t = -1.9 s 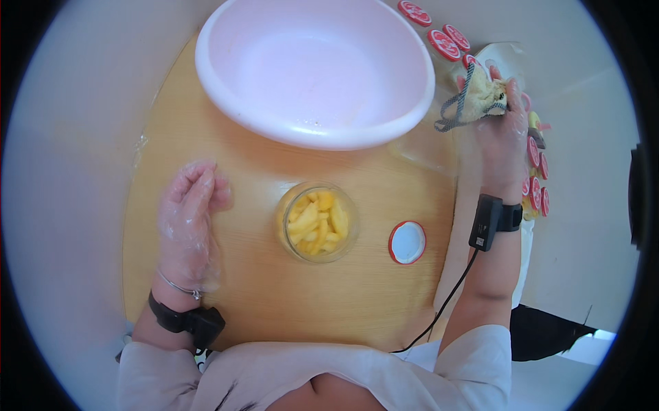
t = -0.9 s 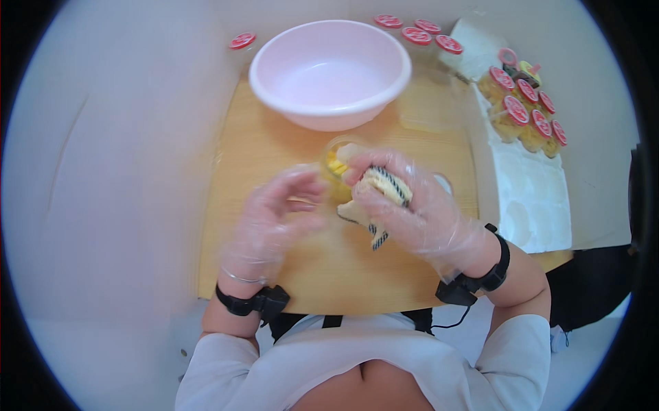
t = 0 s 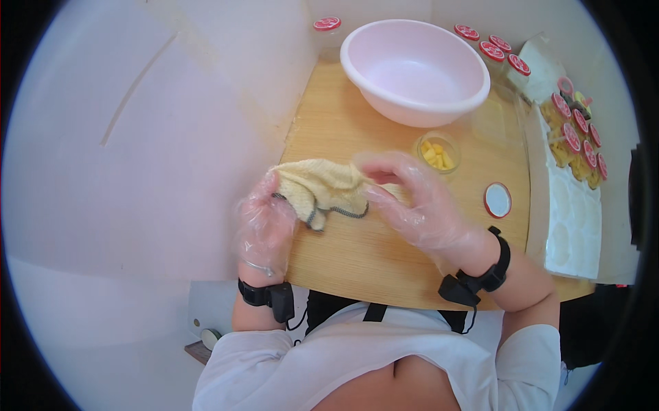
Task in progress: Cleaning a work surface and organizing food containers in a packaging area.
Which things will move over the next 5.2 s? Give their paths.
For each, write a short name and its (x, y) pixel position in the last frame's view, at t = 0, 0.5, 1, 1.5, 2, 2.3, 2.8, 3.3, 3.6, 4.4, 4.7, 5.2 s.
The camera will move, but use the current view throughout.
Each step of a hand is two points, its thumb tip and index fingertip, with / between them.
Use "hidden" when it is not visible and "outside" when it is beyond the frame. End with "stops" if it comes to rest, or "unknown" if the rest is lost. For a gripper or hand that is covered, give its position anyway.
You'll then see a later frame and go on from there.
pale yellow cloth with dark checked trim: (321, 187) (314, 216) (278, 187) (307, 179) (318, 175) (340, 187) (464, 197) (430, 246) (351, 200) (307, 149) stops
open glass jar of yellow fruit pieces: (437, 157) (437, 157) (437, 157) (405, 153) (374, 135) (374, 135) (374, 135) (374, 135) (374, 135) (383, 136) (439, 181) (442, 185)
left hand: (273, 171)/(291, 161) (282, 183)/(312, 171) (223, 171)/(255, 155) (320, 201)/(308, 186) (327, 214)/(318, 178) (341, 218)/(340, 190) (453, 229)/(464, 205) (411, 281)/(432, 258) (348, 234)/(355, 210) (395, 160)/(372, 112) (439, 218)/(439, 155) (418, 218)/(418, 131)
right hand: (369, 190)/(364, 167) (336, 176)/(313, 181) (421, 200)/(431, 165) (402, 177)/(406, 115) (456, 131)/(456, 113) (499, 184)/(497, 163) (498, 191)/(492, 186) (507, 184)/(501, 181) (507, 182)/(501, 179) (504, 179)/(500, 176) (503, 182)/(499, 179) (501, 171)/(502, 167)

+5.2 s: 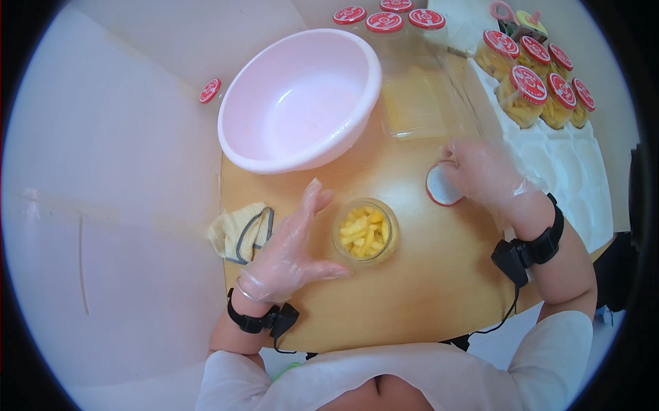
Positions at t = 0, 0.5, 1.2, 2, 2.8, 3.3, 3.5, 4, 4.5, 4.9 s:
open glass jar of yellow fruit pieces: (364, 231) (390, 216) (403, 195) stops
left hand: (348, 275)/(318, 184) (406, 254)/(389, 186) (316, 217)/(296, 187) (292, 209)/(289, 198) (292, 210)/(290, 202) (290, 211)/(293, 205) (289, 209)/(295, 204) (290, 212)/(298, 206) (287, 212)/(293, 206) (286, 210)/(292, 204)
right hand: (452, 168)/(454, 160) (445, 166)/(453, 156) (442, 165)/(450, 158) (445, 154)/(452, 149) (441, 154)/(448, 151) (445, 162)/(451, 155) (451, 167)/(456, 159) (453, 167)/(455, 160) (514, 73)/(442, 102) (511, 69)/(440, 97)

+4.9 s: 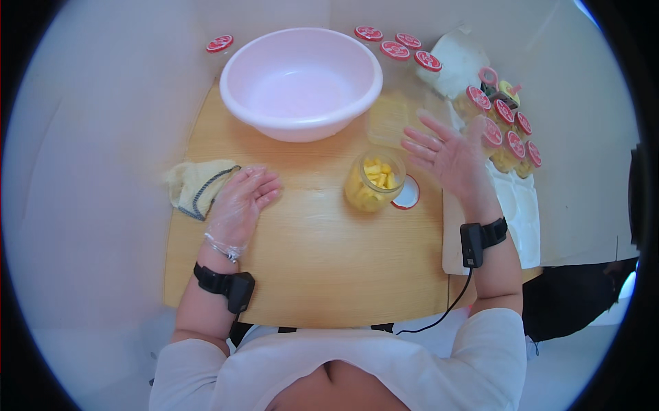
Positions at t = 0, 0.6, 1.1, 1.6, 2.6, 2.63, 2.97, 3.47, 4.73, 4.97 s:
right hand: (483, 116)/(419, 120) (464, 114)/(420, 127) (456, 120)/(417, 139) (450, 125)/(414, 144) (442, 128)/(409, 148) (442, 129)/(409, 149) (437, 133)/(409, 156) (431, 138)/(408, 159) stops

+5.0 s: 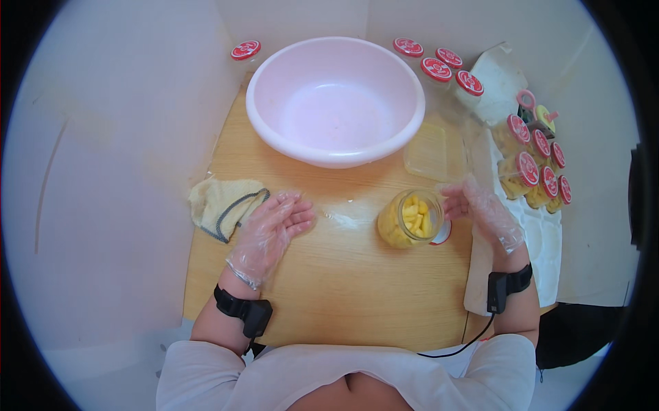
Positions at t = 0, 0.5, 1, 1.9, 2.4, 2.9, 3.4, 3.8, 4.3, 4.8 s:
pale yellow cloth with dark checked trim: (226, 207) (226, 207) (226, 207) (232, 201) (234, 204) (233, 199) (234, 201) (240, 208) (267, 207) (257, 211)
left hand: (287, 201)/(298, 197) (286, 202)/(298, 199) (278, 194)/(291, 190) (247, 215)/(236, 201) (260, 212)/(253, 210) (258, 210)/(252, 205) (260, 211)/(254, 205) (248, 196)/(251, 194) (253, 184)/(269, 179) (258, 182)/(266, 174)
right hand: (468, 177)/(445, 193) (468, 180)/(446, 194) (465, 172)/(445, 188) (457, 183)/(441, 193) (452, 195)/(449, 186) (457, 359)/(467, 353) (468, 329)/(478, 319) (497, 151)/(463, 150) (509, 140)/(400, 128) (290, 137)/(251, 153)

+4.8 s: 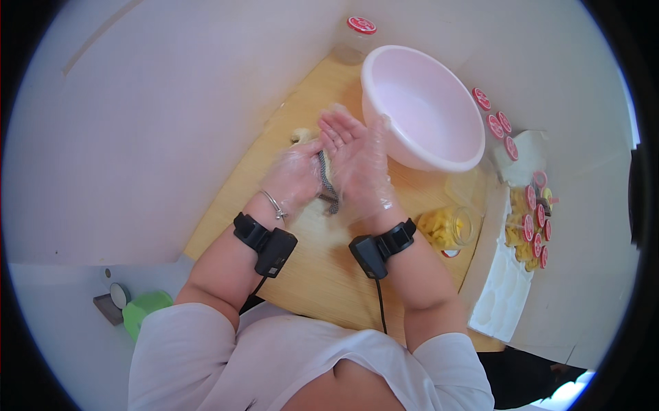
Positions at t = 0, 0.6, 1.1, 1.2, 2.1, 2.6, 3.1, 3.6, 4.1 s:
pale yellow cloth with dark checked trim: (320, 164) (328, 160) (322, 159) (325, 159) (332, 165) (308, 145) (310, 144) (319, 146) (307, 146)
left hand: (323, 139)/(334, 136) (318, 139)/(334, 140) (310, 136)/(329, 139) (315, 139)/(332, 142) (300, 140)/(319, 144) (269, 117)/(289, 113) (273, 117)/(295, 116) (282, 119)/(303, 117) (268, 120)/(288, 119)
right hand: (384, 116)/(336, 111) (369, 161)/(336, 170) (313, 213)/(327, 152) (317, 216)/(331, 156) (335, 163)/(323, 179) (477, 263)/(469, 255) (582, 220)/(573, 215) (558, 168)/(562, 170) (532, 166)/(536, 167)

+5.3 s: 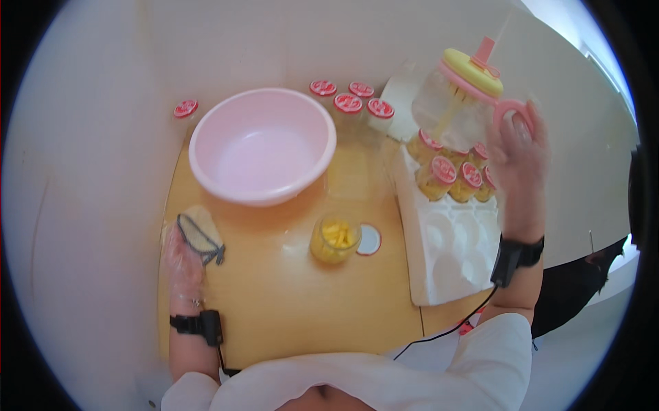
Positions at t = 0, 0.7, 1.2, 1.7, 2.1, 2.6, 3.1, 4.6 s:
clear straw cup with yellow lid and pink handle: (458, 101) (267, 274) (266, 262) (264, 261) (263, 261) (260, 262) (273, 266) (323, 328)
left hand: (174, 227)/(185, 216) (188, 227)/(190, 210) (254, 267)/(251, 251) (257, 260)/(255, 254) (236, 254)/(229, 244) (243, 288)/(220, 228) (271, 306)/(265, 241) (262, 298)/(271, 281)
right hand: (527, 101)/(514, 109) (313, 275)/(329, 301) (295, 275)/(320, 298) (292, 276)/(318, 298) (292, 277)/(318, 296) (293, 278)/(317, 298) (312, 279)/(326, 294) (379, 323)/(389, 314)

